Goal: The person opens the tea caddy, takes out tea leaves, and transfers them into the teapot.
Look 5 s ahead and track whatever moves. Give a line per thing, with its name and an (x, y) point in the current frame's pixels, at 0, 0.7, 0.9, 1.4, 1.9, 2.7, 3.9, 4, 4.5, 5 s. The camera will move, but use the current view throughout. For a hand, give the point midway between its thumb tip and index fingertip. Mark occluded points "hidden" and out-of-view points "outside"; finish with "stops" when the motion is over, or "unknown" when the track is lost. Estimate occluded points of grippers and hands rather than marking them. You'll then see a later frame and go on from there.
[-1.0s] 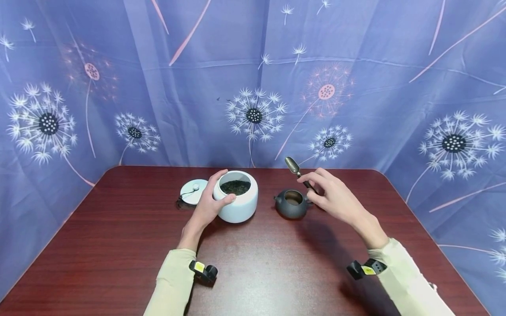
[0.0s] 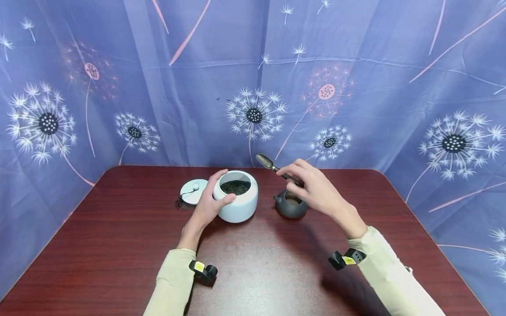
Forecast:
metal tea scoop with dark handle: (277, 171) (262, 175) (259, 175) (252, 181) (252, 180) (247, 178) (247, 181) (248, 180) (251, 177) (267, 171)
right hand: (286, 179) (271, 181) (268, 181) (262, 181) (253, 176) (247, 171) (253, 173) (255, 173) (266, 169) (283, 163)

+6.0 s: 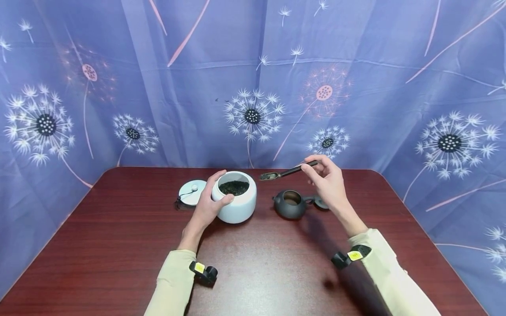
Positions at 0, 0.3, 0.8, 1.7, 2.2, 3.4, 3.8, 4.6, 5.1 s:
metal tea scoop with dark handle: (288, 171) (296, 172) (303, 177) (312, 187) (312, 187) (302, 176) (295, 171) (278, 164) (263, 164)
right hand: (306, 164) (313, 165) (320, 170) (329, 179) (328, 179) (315, 171) (308, 166) (291, 158) (275, 158)

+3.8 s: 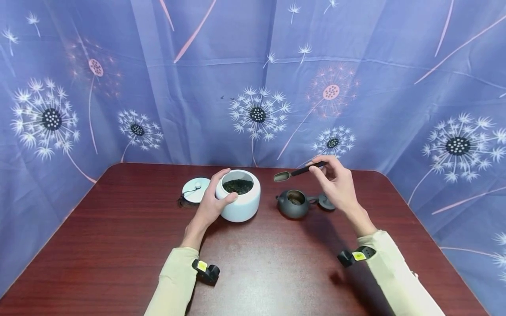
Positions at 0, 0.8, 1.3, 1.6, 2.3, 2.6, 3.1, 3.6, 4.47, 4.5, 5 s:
metal tea scoop with dark handle: (300, 171) (283, 164) (269, 163) (263, 165) (250, 172) (250, 174) stops
right hand: (314, 166) (297, 158) (281, 157) (273, 159) (259, 165) (258, 166) (251, 173) (248, 174) (250, 173) (250, 173) (258, 169)

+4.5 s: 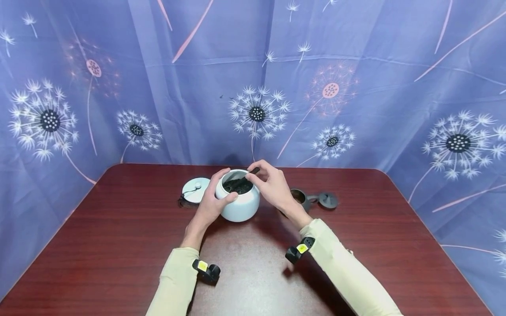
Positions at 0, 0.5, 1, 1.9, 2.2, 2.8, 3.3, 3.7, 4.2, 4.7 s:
metal tea scoop with dark handle: (245, 179) (248, 177) (253, 175) (266, 172) (271, 173) (282, 174) (291, 176) (298, 179) (309, 181) (318, 186)
right hand: (250, 173) (258, 169) (266, 166) (283, 165) (287, 166) (299, 166) (308, 169) (315, 172) (325, 176) (335, 181)

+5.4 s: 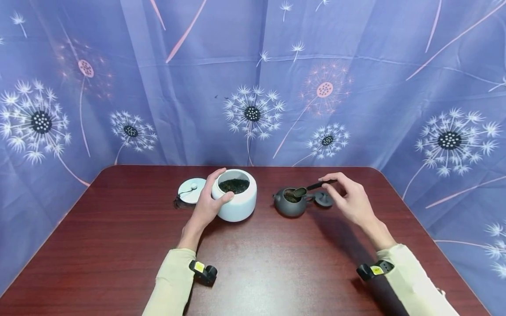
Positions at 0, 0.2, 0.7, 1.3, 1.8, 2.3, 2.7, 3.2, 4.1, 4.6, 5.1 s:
metal tea scoop with dark handle: (313, 186) (314, 185) (335, 184) (359, 189) (371, 194) (371, 200) (368, 205) (357, 206) (361, 209) (359, 209) (357, 209)
left hand: (231, 181) (231, 181) (231, 181) (231, 181) (231, 181) (231, 181) (232, 181) (232, 182) (233, 182) (246, 179) (268, 182)
right hand: (326, 183) (330, 182) (349, 182) (372, 187) (383, 192) (380, 199) (371, 210) (364, 221) (359, 225) stops

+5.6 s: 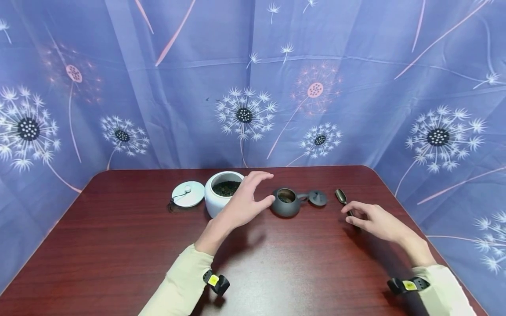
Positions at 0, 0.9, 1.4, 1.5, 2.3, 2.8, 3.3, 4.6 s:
dark round teapot lid: (317, 198) (317, 198) (317, 198) (317, 198) (318, 198) (318, 198) (317, 193) (300, 190)
left hand: (276, 187) (285, 201) (282, 199) (281, 199) stops
right hand: (347, 216) (329, 202) (323, 197) (322, 196) (318, 199) (318, 199) (318, 194) (301, 192)

